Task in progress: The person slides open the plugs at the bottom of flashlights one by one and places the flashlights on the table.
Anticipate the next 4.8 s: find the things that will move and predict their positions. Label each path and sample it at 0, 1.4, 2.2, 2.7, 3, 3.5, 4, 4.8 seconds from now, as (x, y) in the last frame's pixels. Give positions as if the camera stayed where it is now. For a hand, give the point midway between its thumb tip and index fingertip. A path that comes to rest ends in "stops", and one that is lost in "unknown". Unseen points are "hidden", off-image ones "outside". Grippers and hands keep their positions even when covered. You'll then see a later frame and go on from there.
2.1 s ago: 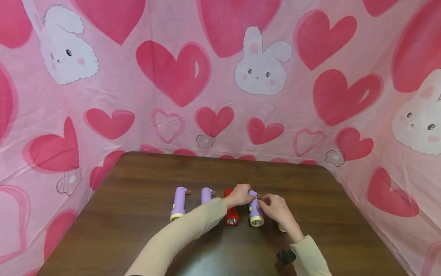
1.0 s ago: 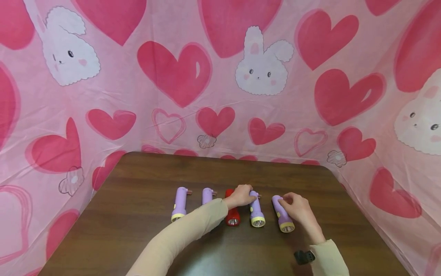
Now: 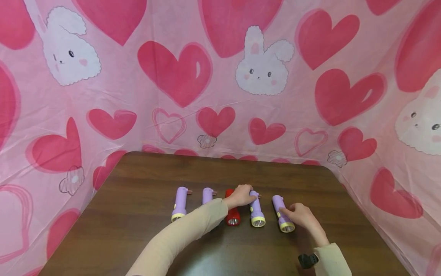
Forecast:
purple flashlight with yellow rim: (283, 213) (282, 213) (281, 209) (279, 206) (277, 205) (274, 204) (269, 203) (260, 204)
left hand: (255, 197) (255, 198) (255, 195) (253, 189) stops
right hand: (287, 213) (284, 216) (284, 211) (282, 207) (280, 206) (276, 204) (270, 203) (262, 204)

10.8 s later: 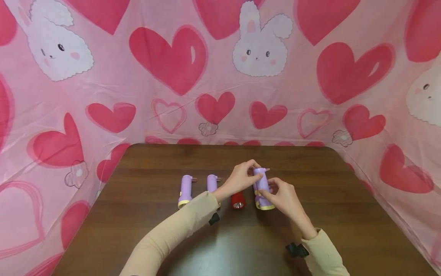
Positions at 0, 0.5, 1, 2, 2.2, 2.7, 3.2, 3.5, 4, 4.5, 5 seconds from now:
purple flashlight with yellow rim: (263, 189) (267, 188) (271, 189) (278, 190) (279, 190) (282, 191) (284, 192) stops
left hand: (262, 174) (266, 174) (271, 174) (277, 175) (278, 175) (282, 178) (283, 180) stops
right hand: (265, 189) (269, 189) (272, 189) (279, 190) (280, 191) (284, 192) (286, 193) stops

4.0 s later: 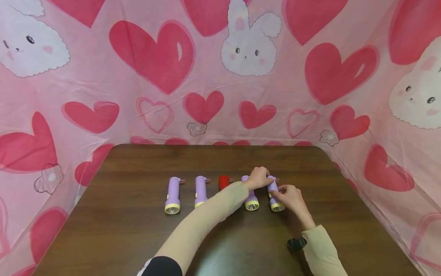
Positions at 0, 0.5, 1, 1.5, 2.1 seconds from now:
left hand: (272, 183) (272, 183) (272, 183) (271, 179) (257, 173)

